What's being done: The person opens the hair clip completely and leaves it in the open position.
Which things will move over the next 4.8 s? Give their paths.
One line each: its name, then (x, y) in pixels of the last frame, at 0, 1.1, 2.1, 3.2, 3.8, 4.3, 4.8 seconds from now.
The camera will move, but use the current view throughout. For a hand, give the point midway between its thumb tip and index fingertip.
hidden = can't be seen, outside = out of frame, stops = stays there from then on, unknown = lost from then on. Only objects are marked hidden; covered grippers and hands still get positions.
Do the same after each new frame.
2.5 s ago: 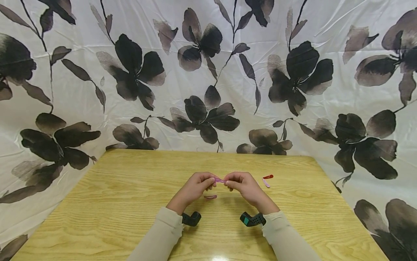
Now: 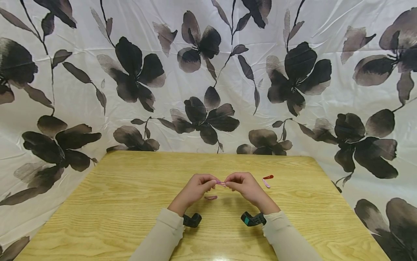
pink snap hair clip: (221, 184) (222, 188) (221, 194) (220, 199) stops
left hand: (213, 181) (213, 188) (211, 194) (211, 199) stops
right hand: (219, 182) (221, 186) (219, 192) (218, 195) stops

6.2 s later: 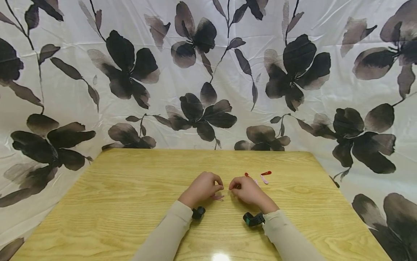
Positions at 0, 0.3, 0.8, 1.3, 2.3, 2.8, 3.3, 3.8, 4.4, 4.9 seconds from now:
left hand: (217, 187) (223, 183) (228, 179) (235, 176) (239, 174) (239, 174) (242, 171) (241, 173) (240, 173) (238, 175)
right hand: (225, 189) (229, 186) (234, 183) (239, 182) (245, 178) stops

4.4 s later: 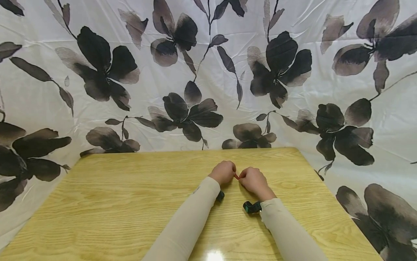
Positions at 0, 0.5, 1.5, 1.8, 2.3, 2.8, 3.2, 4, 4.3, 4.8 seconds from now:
red snap hair clip: (237, 177) (236, 177) (233, 173) (230, 173) (224, 172) (217, 174) (212, 177) (202, 181) stops
left hand: (228, 173) (226, 175) (223, 170) (220, 170) (215, 170) (207, 174) (202, 178) (193, 181) stops
right hand: (233, 180) (233, 179) (230, 174) (226, 173) (221, 174) (214, 174) (210, 176) (200, 181) stops

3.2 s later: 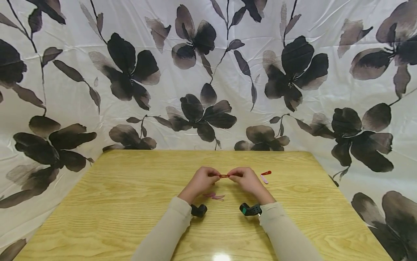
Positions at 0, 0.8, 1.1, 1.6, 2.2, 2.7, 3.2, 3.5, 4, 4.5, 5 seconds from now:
red snap hair clip: (224, 176) (215, 179) (214, 180) stops
left hand: (215, 176) (206, 179) (206, 180) (207, 180) (206, 180) (206, 180) (207, 181) (207, 180) stops
right hand: (222, 175) (213, 179) stops

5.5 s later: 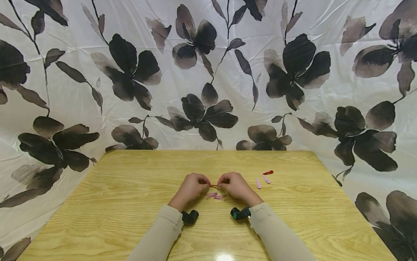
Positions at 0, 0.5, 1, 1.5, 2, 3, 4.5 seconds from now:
left hand: (204, 185) (204, 188) (205, 189) (205, 189) (205, 188) (216, 178) (242, 172)
right hand: (212, 185) (212, 187) (213, 187) (213, 188) (213, 187) (221, 182) (246, 175)

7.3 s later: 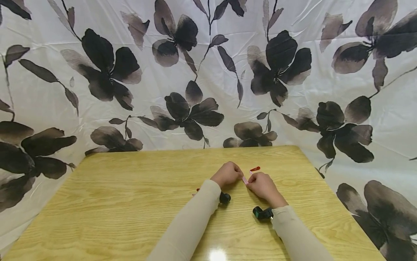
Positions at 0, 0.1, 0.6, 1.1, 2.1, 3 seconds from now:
pale pink snap hair clip: (245, 180) (245, 180) (244, 175) (240, 171) (222, 171) (209, 176)
left hand: (236, 175) (236, 175) (235, 173) (230, 170) (213, 169) (200, 175)
right hand: (241, 184) (241, 184) (241, 175) (237, 171) (220, 171) (207, 176)

